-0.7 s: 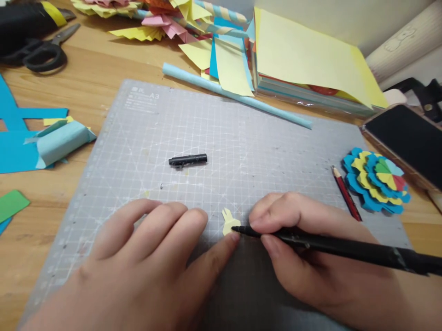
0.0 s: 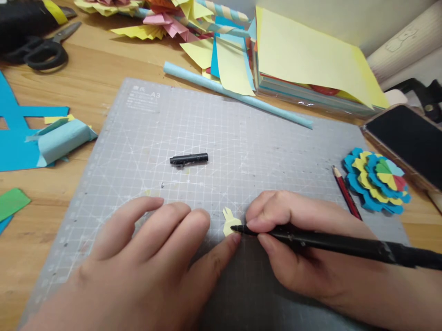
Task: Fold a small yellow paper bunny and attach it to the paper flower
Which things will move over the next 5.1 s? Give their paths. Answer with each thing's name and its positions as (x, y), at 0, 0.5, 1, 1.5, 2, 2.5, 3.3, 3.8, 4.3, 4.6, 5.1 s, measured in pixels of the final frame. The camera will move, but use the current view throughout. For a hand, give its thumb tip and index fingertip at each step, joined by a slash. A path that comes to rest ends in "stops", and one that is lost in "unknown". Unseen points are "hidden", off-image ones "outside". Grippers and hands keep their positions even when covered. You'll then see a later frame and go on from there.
black marker pen: (335, 243) (336, 250) (351, 203) (351, 232) (352, 233) (351, 238) (355, 215) (350, 257) (344, 241) (334, 257) (337, 258)
left hand: (211, 260)/(230, 241) (209, 257)/(231, 238) (201, 254)/(235, 240) (209, 255)/(238, 239) (205, 254)/(238, 240) (212, 257)/(240, 240) (206, 259)/(238, 245) (211, 262)/(233, 245) (214, 260)/(235, 243) (217, 263)/(233, 242) (218, 259)/(233, 242)
right hand: (259, 233)/(259, 240) (257, 240)/(258, 244) (274, 211)/(279, 223) (273, 228)/(268, 239) (272, 230)/(269, 240) (271, 234)/(267, 241) (278, 218)/(268, 215) (267, 230)/(253, 236) (269, 230)/(262, 232) (264, 237)/(270, 244) (261, 239)/(268, 247)

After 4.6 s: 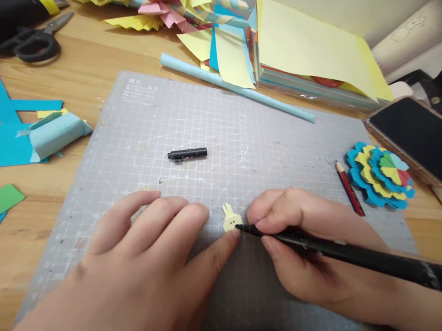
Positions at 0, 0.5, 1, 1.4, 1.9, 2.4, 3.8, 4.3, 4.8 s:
black marker pen: (338, 251) (342, 252) (344, 256) (347, 252) (342, 253) (342, 255) (343, 254) (342, 255) (353, 199)
left hand: (217, 258)/(233, 238) (218, 255)/(233, 237) (214, 256)/(234, 239) (217, 258)/(234, 239) (213, 256)/(232, 238) (215, 251)/(235, 240) (206, 259)/(232, 239) (204, 258)/(232, 239) (208, 258)/(233, 240)
right hand: (265, 232)/(271, 238) (262, 235)/(269, 242) (261, 235)/(267, 249) (264, 233)/(272, 246) (261, 235)/(268, 244) (261, 237)/(267, 248) (261, 232)/(271, 243) (264, 234)/(276, 249) (278, 206)/(288, 215)

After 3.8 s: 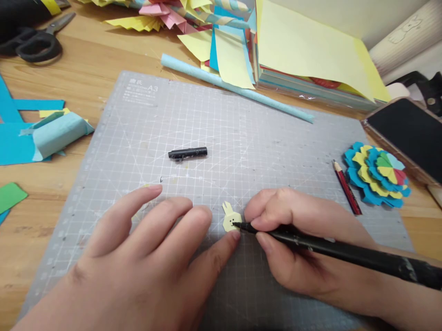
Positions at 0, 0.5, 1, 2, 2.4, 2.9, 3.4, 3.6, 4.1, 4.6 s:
black marker pen: (338, 250) (337, 250) (348, 197) (351, 183) (345, 174) (319, 174) (298, 176) (310, 187) (343, 212) (315, 161)
black marker cap: (188, 153) (188, 153) (188, 153) (188, 153) (188, 153) (189, 154) (211, 178) (215, 187) (235, 223) (262, 123)
left hand: (206, 256)/(231, 237) (204, 255)/(231, 237) (208, 256)/(233, 238) (200, 251)/(235, 243) (182, 177)/(186, 160) (183, 161)/(185, 153) (203, 182)/(214, 175) (216, 195)/(226, 190) (231, 228)/(234, 247) (228, 234)/(225, 207)
right hand: (260, 230)/(269, 240) (263, 232)/(274, 246) (276, 204)/(285, 213) (279, 189)/(286, 199) (289, 175)/(295, 172) (288, 172)/(284, 173) (285, 178)/(276, 174) (292, 195)/(284, 183) (319, 224)/(311, 213) (293, 162)/(277, 142)

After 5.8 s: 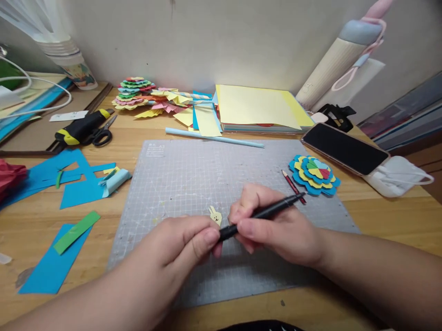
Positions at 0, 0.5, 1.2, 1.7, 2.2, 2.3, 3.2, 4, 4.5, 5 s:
black marker pen: (262, 213) (261, 197) (256, 210) (254, 211) (252, 209) (253, 202) (252, 206) (252, 212) (252, 211) (252, 208)
black marker cap: (224, 234) (186, 199) stops
left hand: (220, 229)/(221, 262) (192, 206)/(193, 198) (199, 240)/(219, 232) (200, 236)/(222, 228) (198, 235)/(220, 233) stops
right hand: (238, 228)/(248, 231) (235, 204)/(228, 203) (231, 217)/(233, 219) (233, 218)/(233, 220) (236, 214)/(238, 218) (235, 211)/(239, 214) (236, 215)/(239, 219) (237, 220)/(233, 222) (234, 220)/(233, 224) (234, 218)/(233, 220)

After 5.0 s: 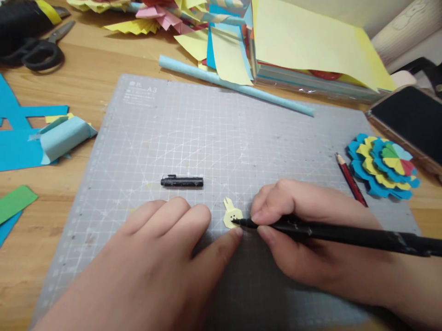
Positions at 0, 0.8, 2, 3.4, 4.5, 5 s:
small yellow paper bunny: (232, 215) (232, 216) (244, 224) (232, 218) (275, 214) (294, 217)
black marker pen: (338, 234) (340, 164) (281, 202) (130, 99) stops
black marker cap: (182, 182) (182, 182) (202, 209) (105, 121) stops
left hand: (200, 247)/(233, 242) (202, 249)/(239, 239) (208, 217)/(216, 214) (234, 229)/(221, 211) unknown
right hand: (266, 227)/(273, 238) (290, 165)/(304, 175) (320, 217)/(316, 214) (272, 184)/(263, 178) unknown

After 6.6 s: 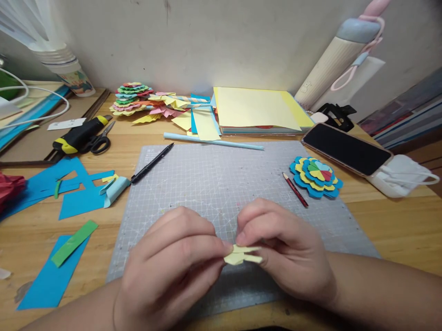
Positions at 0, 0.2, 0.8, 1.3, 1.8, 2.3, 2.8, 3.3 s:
small yellow paper bunny: (239, 255) (233, 231) (223, 215) (225, 216) (224, 222) (227, 230) (221, 222) (223, 221)
left hand: (217, 257)/(239, 257) (229, 235)/(228, 244) (223, 218)/(210, 232) (225, 223)/(219, 230) (228, 230)/(221, 233) (231, 242)/(224, 244) (222, 216)/(217, 224) (224, 219)/(218, 226)
right hand: (238, 250)/(238, 257) (231, 229)/(241, 237) (227, 221)/(233, 223) (225, 220)/(237, 231) (221, 237)/(223, 237) (229, 247)/(237, 245) (223, 228)/(228, 234) (221, 231)/(226, 239)

